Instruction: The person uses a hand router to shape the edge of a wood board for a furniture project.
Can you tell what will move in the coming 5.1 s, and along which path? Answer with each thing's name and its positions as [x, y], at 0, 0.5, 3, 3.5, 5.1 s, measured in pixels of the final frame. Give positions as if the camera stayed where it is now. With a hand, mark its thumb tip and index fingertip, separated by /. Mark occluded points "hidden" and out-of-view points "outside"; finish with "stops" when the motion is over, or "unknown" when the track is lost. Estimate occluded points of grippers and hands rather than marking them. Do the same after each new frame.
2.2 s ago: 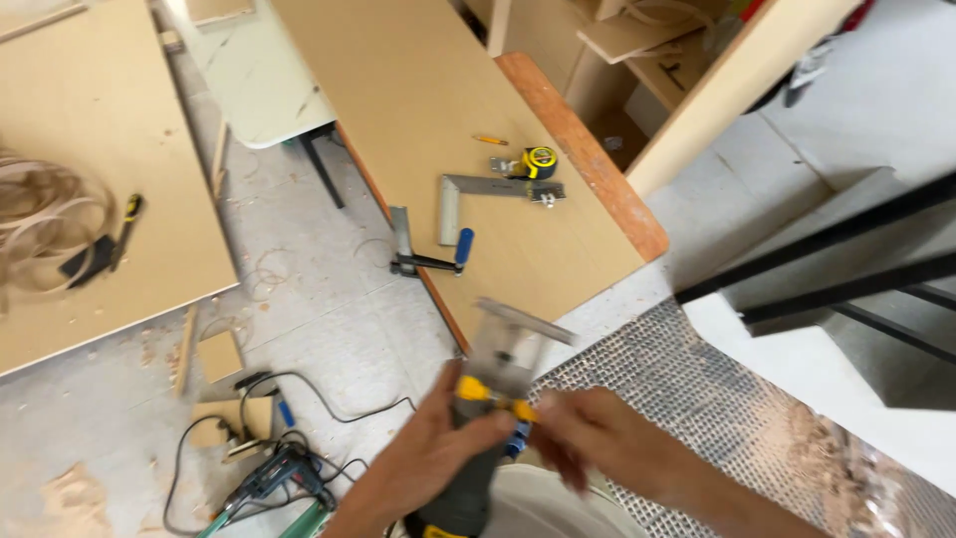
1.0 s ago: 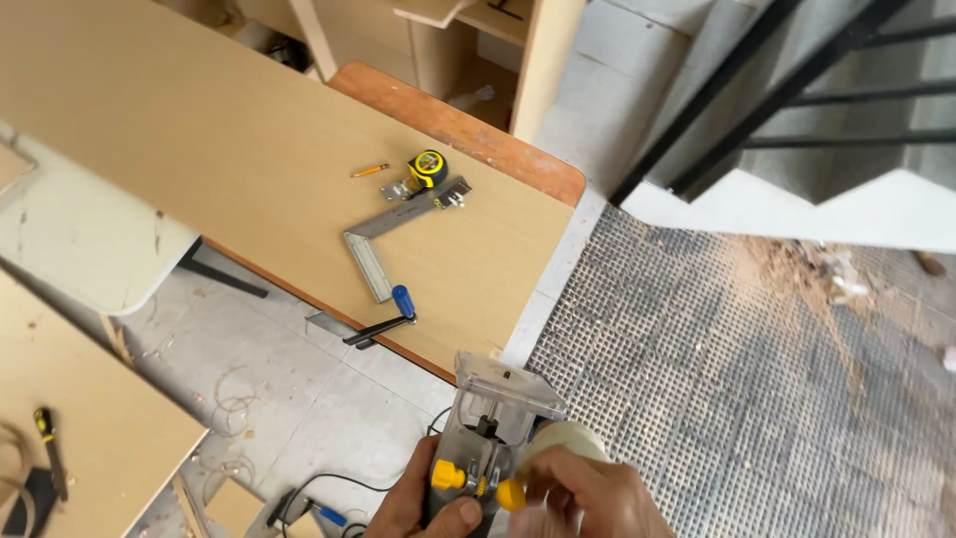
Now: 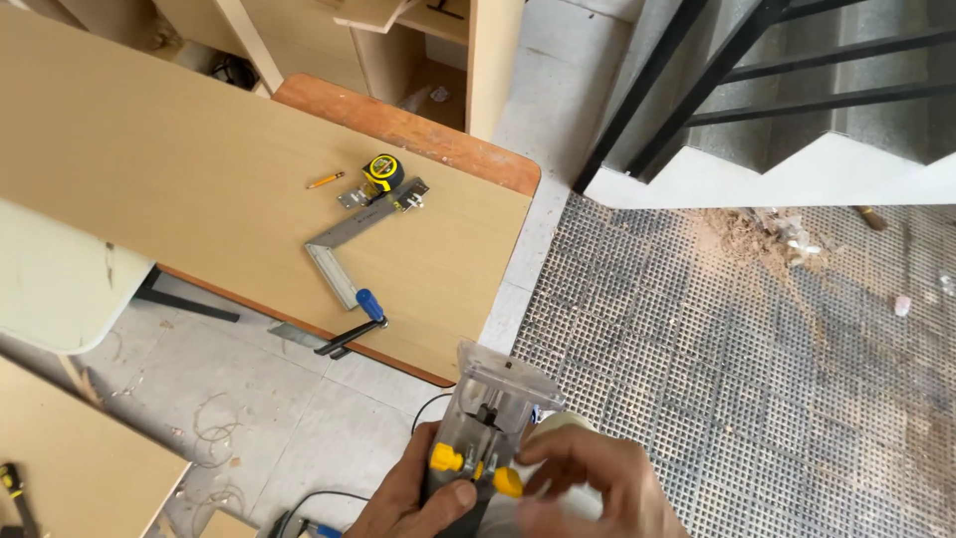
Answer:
black and yellow trim router: [475, 466] [477, 466] [438, 458] [418, 479] [524, 495]
flat metal plate with white roller: [409, 196] [409, 196] [485, 307] [468, 341] [420, 247]
left hand: [466, 487]/[464, 432] [463, 493]/[470, 437] [436, 487]/[418, 442] [416, 491]/[407, 446] [525, 513]/[519, 490]
right hand: [525, 495]/[520, 467] [608, 425]/[607, 334] [516, 303]/[498, 308] [492, 334]/[472, 340] unknown

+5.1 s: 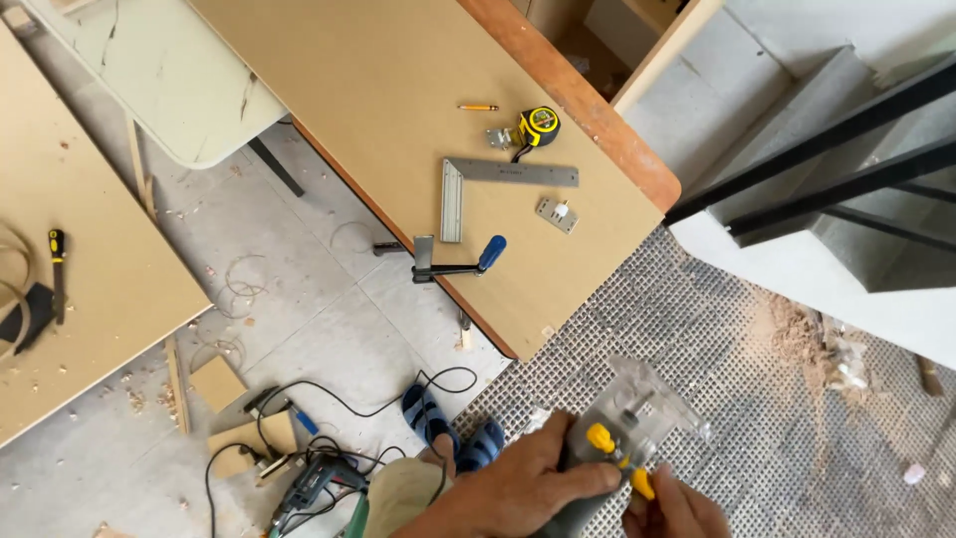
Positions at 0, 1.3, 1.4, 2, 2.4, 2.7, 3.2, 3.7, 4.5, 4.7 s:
black and yellow trim router: [605, 456] [617, 412] [606, 397] [558, 450] [552, 474] [547, 499] [553, 476] [557, 428] [527, 431] [545, 440]
left hand: [616, 471]/[588, 450] [636, 438]/[627, 382] [645, 412]/[628, 372] [594, 457]/[560, 474] [579, 518]/[567, 451] outside/[559, 471] [593, 503]/[568, 471] [578, 473]/[576, 418] [544, 473]/[564, 435] [577, 459]/[575, 431]

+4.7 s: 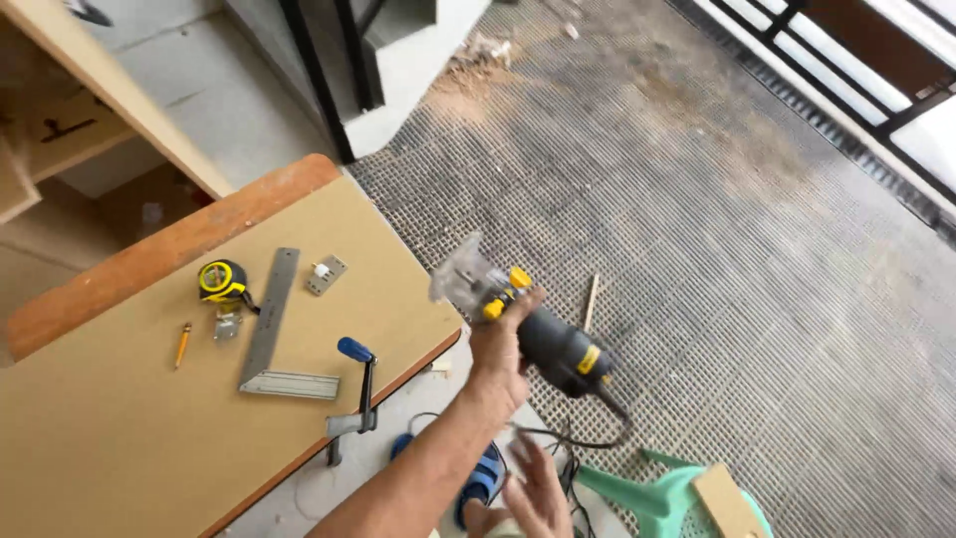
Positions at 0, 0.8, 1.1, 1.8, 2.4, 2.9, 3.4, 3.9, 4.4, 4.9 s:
black and yellow trim router: [523, 317] [588, 366] [621, 360] [529, 259] [494, 245] [481, 264] [470, 274] [465, 275] stops
left hand: [538, 294]/[519, 290] [546, 362]/[580, 373] [567, 474]/[575, 435] [519, 193]/[524, 186] [409, 282]/[413, 232] [436, 339]/[423, 261] [435, 340]/[417, 281] [429, 332]/[406, 275] stops
right hand: [511, 472]/[520, 435] [571, 365]/[570, 330] [601, 359]/[597, 361] [495, 285]/[505, 265] [453, 260]/[470, 230] [437, 285]/[447, 256] [436, 297]/[447, 254] [432, 298]/[453, 251] [428, 296]/[442, 264] [426, 298]/[440, 265]

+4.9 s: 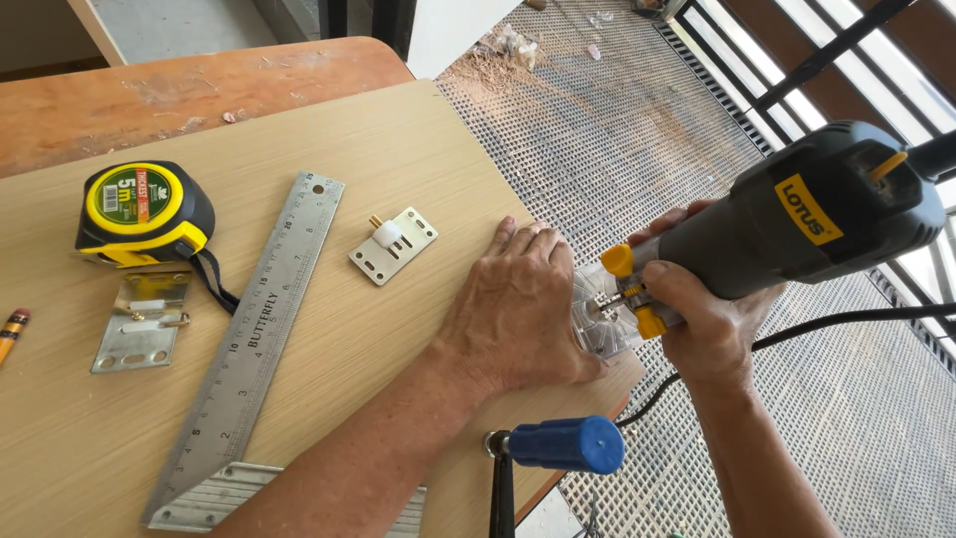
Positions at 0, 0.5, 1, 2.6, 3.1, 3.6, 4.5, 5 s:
black and yellow trim router: [742, 247] [744, 243] [744, 244] [901, 233] hidden hidden [685, 276] [672, 285]
left hand: [591, 360]/[554, 249] [592, 357]/[555, 254] [582, 354]/[555, 252] [588, 377]/[561, 238] [565, 339]/[554, 216] [584, 359]/[572, 230] [569, 401]/[532, 291] [556, 403]/[519, 307]
right hand: [659, 274]/[685, 211] [659, 274]/[685, 211] [658, 275]/[684, 212] [830, 245]/[860, 218] unknown

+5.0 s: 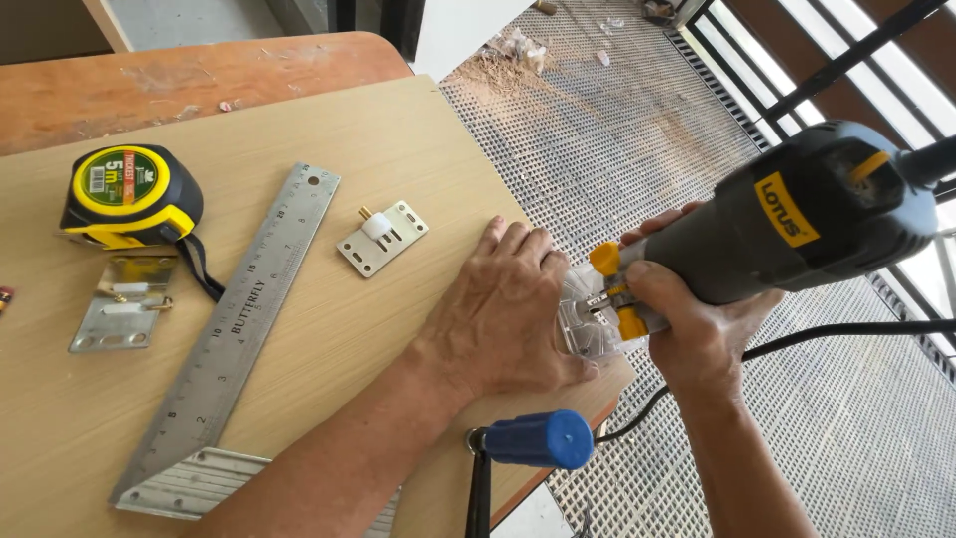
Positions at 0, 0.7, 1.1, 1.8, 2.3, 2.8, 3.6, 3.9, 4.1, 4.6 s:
left hand: [587, 372]/[551, 273] [566, 362]/[545, 273] stops

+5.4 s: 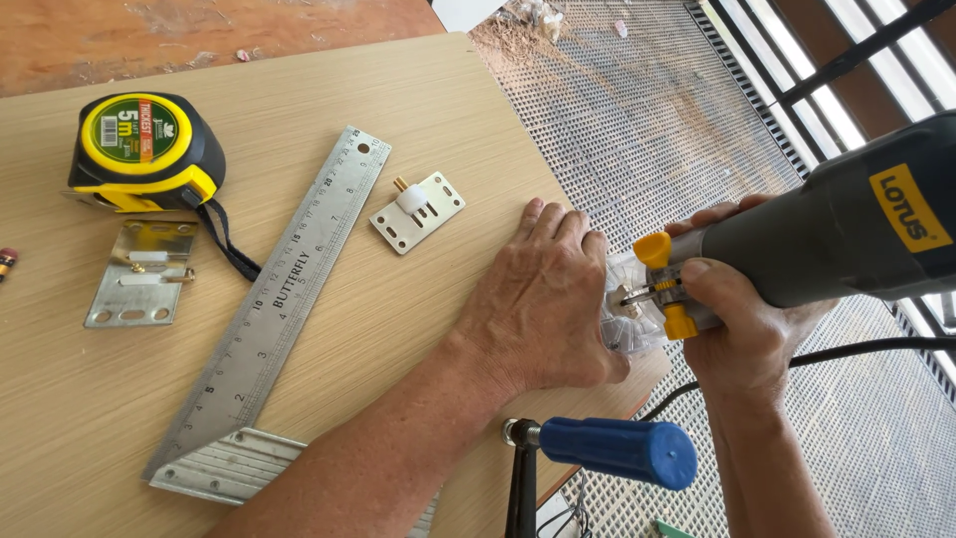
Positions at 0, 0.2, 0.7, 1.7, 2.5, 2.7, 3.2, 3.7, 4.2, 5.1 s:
black and yellow trim router: [789, 244] [788, 244] [790, 242] [799, 247] [804, 248] [806, 246] [805, 246] [808, 246] [921, 252] [858, 181]
left hand: [605, 357]/[583, 255] [605, 357]/[582, 258] [604, 358]/[583, 255] [606, 353]/[587, 260] [612, 354]/[588, 254] [615, 357]/[588, 254] [618, 356]/[587, 262] [618, 359]/[590, 263] [551, 277]/[576, 183] [760, 363]/[634, 230]
right hand: [701, 274]/[735, 215] [697, 273]/[736, 214] [697, 271]/[730, 214] [704, 276]/[738, 217] [707, 278]/[741, 219] [709, 277]/[744, 215] [707, 281]/[739, 217] [713, 279]/[744, 217] [834, 263]/[885, 210] [769, 233]/[792, 151]

